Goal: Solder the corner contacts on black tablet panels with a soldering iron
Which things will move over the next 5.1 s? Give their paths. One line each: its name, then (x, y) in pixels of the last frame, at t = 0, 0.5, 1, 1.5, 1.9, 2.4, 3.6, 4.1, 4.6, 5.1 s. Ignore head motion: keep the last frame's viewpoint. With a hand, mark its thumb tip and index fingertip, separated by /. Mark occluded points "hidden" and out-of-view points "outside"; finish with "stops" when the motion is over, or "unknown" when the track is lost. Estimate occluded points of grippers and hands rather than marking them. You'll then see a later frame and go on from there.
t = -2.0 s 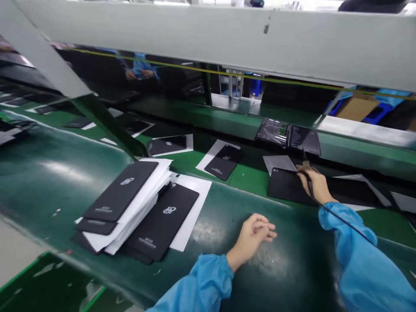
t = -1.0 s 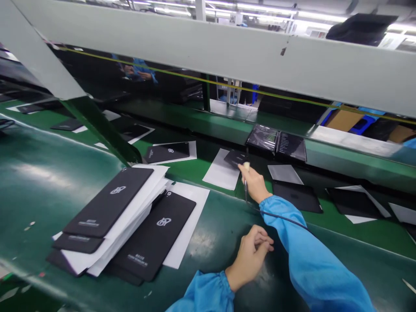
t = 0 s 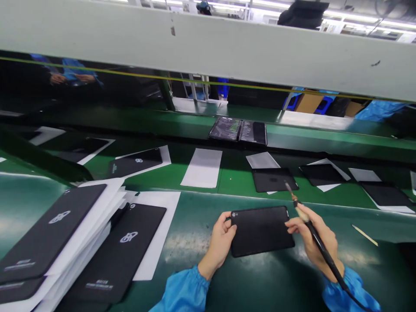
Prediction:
soldering iron: (311, 228) (293, 236) (278, 242) (275, 242) (274, 240) (277, 232) (274, 231) (278, 240) (275, 241) (270, 253)
right hand: (299, 222)/(297, 206) (279, 230)/(274, 224) (267, 239)/(261, 237) (264, 241)/(256, 237) (264, 238)/(256, 235) (265, 231)/(258, 229) (260, 229)/(254, 227) (267, 235)/(262, 233) (265, 235)/(258, 232) (262, 247)/(256, 242)

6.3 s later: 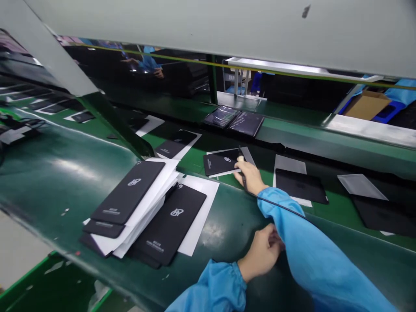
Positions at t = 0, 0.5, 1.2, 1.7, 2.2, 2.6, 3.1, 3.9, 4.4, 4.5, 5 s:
soldering iron: (244, 173) (218, 170) (249, 159) (369, 217) (384, 279) (353, 266) (330, 265) (320, 262) (324, 253) (324, 253) (323, 248)
black tablet panel: (224, 161) (227, 161) (246, 146) (306, 200) (322, 247) (319, 244) (315, 244) (314, 244) (315, 246) (315, 246) (318, 249)
right hand: (236, 173)/(234, 170) (209, 176)/(214, 167) (249, 157)/(243, 147) (351, 196)/(348, 187) (359, 263)/(363, 244) (341, 259)/(329, 241) (316, 260)/(313, 253) (306, 258)/(299, 252) (311, 249)/(305, 246) (309, 247)/(303, 243) (308, 243)/(301, 240)

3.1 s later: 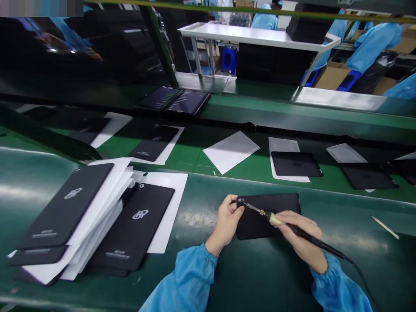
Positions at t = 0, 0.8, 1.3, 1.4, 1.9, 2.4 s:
soldering iron: (291, 228) (283, 228) (285, 220) stops
right hand: (281, 227)/(277, 221) (272, 227)/(265, 224) (274, 219)/(269, 217) (273, 217)/(267, 215) stops

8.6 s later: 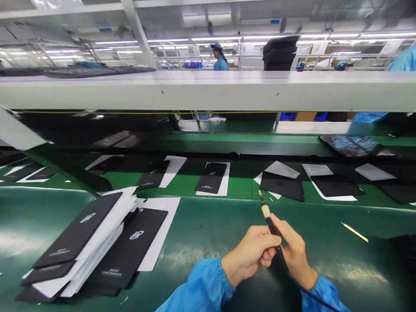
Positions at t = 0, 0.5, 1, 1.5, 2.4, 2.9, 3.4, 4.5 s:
soldering iron: (270, 225) (284, 217) (293, 217) (298, 221) (290, 226) (282, 226) (308, 211) (274, 245)
black tablet panel: (211, 178) (211, 178) (219, 175) (229, 172) (253, 227) (244, 220) (245, 220) (237, 217)
left hand: (284, 238)/(274, 244) (263, 223)/(260, 228) (225, 191)/(210, 177) (224, 190)/(219, 179) (243, 225)/(245, 223) (244, 228)/(243, 225) (242, 226)/(239, 224) (244, 228)/(239, 226)
right hand: (274, 237)/(269, 221) (276, 214)/(275, 211) (284, 213)/(282, 207) (288, 209)/(283, 204) (279, 225)/(279, 232) (273, 219)/(267, 219) (306, 206)/(297, 203) (265, 245)/(259, 240)

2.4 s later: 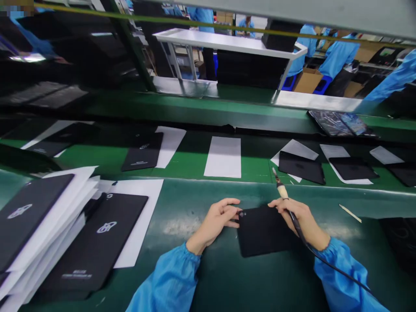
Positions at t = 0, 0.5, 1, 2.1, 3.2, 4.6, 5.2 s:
soldering iron: (291, 211) (283, 211) (315, 198) (276, 232) (277, 220) (282, 232) (276, 231)
black tablet panel: (266, 230) (256, 221) (258, 220) (255, 220) (256, 222) (261, 223) (262, 223)
right hand: (279, 208)/(278, 215) (274, 203)/(267, 203) (315, 193)/(303, 188) (265, 231)/(260, 228) (264, 220)/(259, 217) (270, 224)/(266, 223) (265, 225)/(261, 223)

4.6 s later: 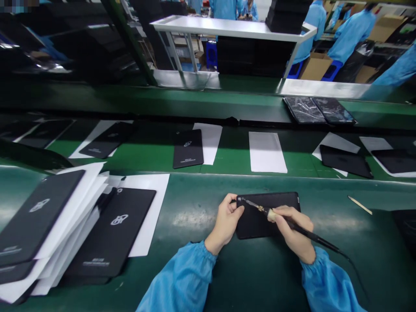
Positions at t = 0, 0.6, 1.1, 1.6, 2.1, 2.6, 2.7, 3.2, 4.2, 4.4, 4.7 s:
soldering iron: (289, 224) (284, 224) (301, 221) (366, 207) (367, 210) (356, 205) (352, 204) (339, 205) (317, 199) (309, 206) (285, 222)
black tablet panel: (268, 216) (269, 216) (268, 214) (282, 170) (298, 159) stops
black tablet panel: (188, 148) (188, 148) (188, 148) (188, 148) (225, 141) (218, 140) (216, 146) (230, 199) (283, 218) (268, 217) (257, 216)
left hand: (249, 206)/(241, 202) (248, 207)/(241, 202) (249, 206)/(241, 201) (258, 159)/(253, 160) (227, 153)/(208, 141) (203, 138)/(199, 135) (186, 148)/(195, 144) (204, 183)/(199, 177) (246, 202)/(238, 197) (245, 204)/(238, 201) (245, 207)/(240, 202)
right hand: (277, 216)/(273, 215) (272, 217)/(267, 216) (287, 208)/(284, 204) (366, 193)/(356, 189) (366, 196)/(356, 191) (352, 192)/(344, 188) (346, 191)/(339, 187) (334, 191)/(328, 188) (307, 194)/(304, 187) (306, 203)/(295, 196) (273, 220)/(269, 216)

